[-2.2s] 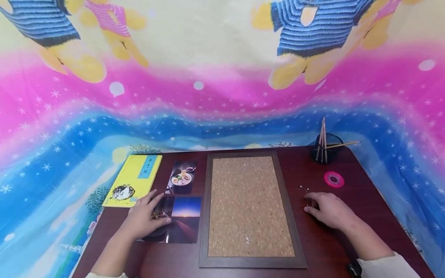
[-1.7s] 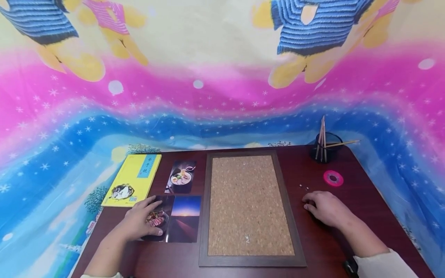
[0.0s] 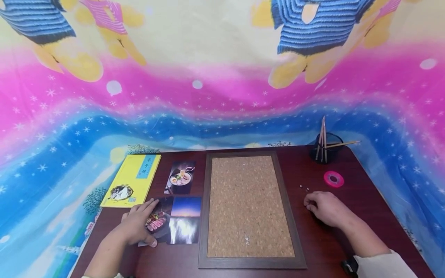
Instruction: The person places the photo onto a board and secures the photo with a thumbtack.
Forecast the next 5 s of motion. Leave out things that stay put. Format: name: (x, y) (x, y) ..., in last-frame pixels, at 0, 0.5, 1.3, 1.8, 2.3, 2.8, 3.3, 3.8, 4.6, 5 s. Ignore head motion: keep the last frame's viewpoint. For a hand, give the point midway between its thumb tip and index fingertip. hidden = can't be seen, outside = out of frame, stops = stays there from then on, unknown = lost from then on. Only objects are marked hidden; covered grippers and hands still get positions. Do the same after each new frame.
steak dish photo: (156, 222) (154, 221) (157, 211) (165, 206) (174, 198) (184, 194) (197, 189) (204, 185) (215, 180) (218, 180)
small metal thumbtack: (306, 205) (307, 203) (303, 197) (297, 194) (293, 190) (286, 186) (278, 184) (269, 180) (258, 174) (252, 170)
left hand: (159, 223) (157, 221) (163, 208) (170, 203) (180, 198) (190, 192) (203, 187) (209, 184) (219, 179) (222, 180)
right hand: (309, 208) (309, 206) (306, 199) (300, 195) (296, 191) (289, 187) (280, 185) (271, 181) (259, 175) (255, 171)

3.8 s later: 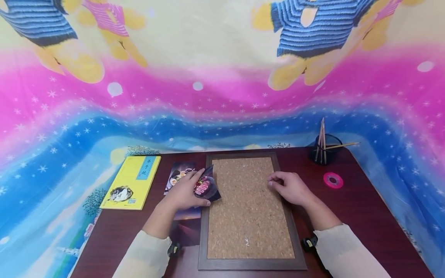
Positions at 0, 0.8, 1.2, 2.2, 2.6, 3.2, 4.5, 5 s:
steak dish photo: (204, 186) (215, 181) (219, 181) (226, 178) (228, 179) (228, 180) (227, 180) hidden
small metal thumbtack: (269, 181) (258, 175) (252, 171) (244, 165) (238, 163) (233, 163) (225, 162) (225, 162)
left hand: (209, 185) (219, 181) (222, 181) (231, 177) (232, 180) stops
right hand: (271, 182) (259, 176) (254, 172) (246, 166) (241, 163) (235, 163) (228, 163) (226, 164)

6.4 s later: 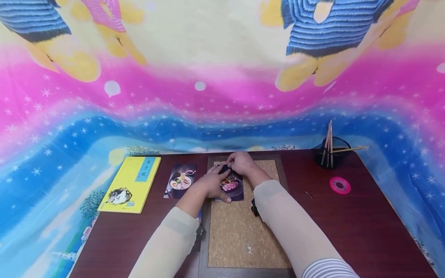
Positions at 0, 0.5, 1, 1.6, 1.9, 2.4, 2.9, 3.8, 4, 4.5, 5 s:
sunset road photo: (197, 238) (197, 238) (197, 238) (197, 238) (197, 238) (197, 238) (197, 238) (197, 238) (197, 238) (197, 238) (188, 240)
right hand: (230, 165) (230, 164) (236, 163) (248, 168) (254, 171) (265, 179) (280, 186) (306, 195) (310, 198) (317, 199) (315, 198)

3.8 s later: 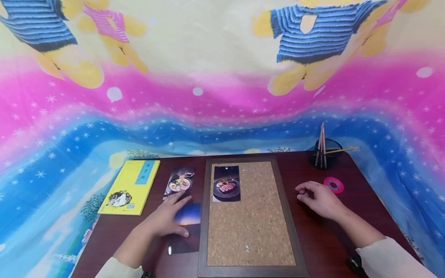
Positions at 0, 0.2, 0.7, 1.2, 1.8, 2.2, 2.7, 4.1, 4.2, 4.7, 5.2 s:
sunset road photo: (186, 226) (186, 226) (186, 226) (187, 227) (186, 226) (186, 226) (185, 222) (198, 197) (200, 196) (212, 193) (225, 187)
small metal thumbtack: (306, 195) (306, 195) (306, 195) (307, 196) (305, 195) (304, 195) (305, 193) (297, 183) (296, 182) (291, 179) (286, 177)
left hand: (193, 215) (192, 220) (192, 227) (191, 227) (190, 225) (189, 226) (186, 223) (199, 198) (201, 197) (213, 193) (225, 188)
right hand: (301, 194) (304, 197) (311, 198) (309, 197) (308, 197) (308, 197) (308, 195) (302, 184) (300, 183) (294, 180) (290, 177)

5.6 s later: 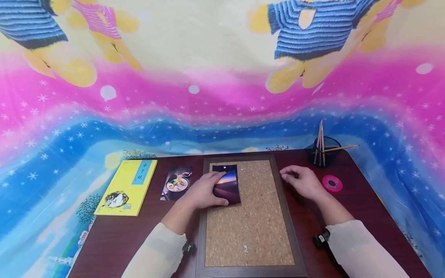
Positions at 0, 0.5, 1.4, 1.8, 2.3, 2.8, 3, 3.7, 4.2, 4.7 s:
sunset road photo: (227, 188) (236, 185) (251, 181) (256, 180) stops
small metal thumbtack: (281, 174) (275, 171) (268, 168) (265, 164) (262, 163) (255, 163) (253, 163) (250, 164) stops
left hand: (229, 187) (238, 184) (253, 180) (259, 178) stops
right hand: (285, 174) (278, 172) (270, 168) (267, 165) (265, 162) (258, 163) (256, 163) stops

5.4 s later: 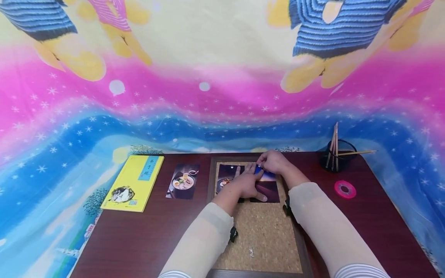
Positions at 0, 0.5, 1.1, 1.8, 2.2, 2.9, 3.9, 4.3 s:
right hand: (263, 165) (262, 164) (262, 164) (261, 165) (261, 165) (264, 165) (274, 170) (282, 173)

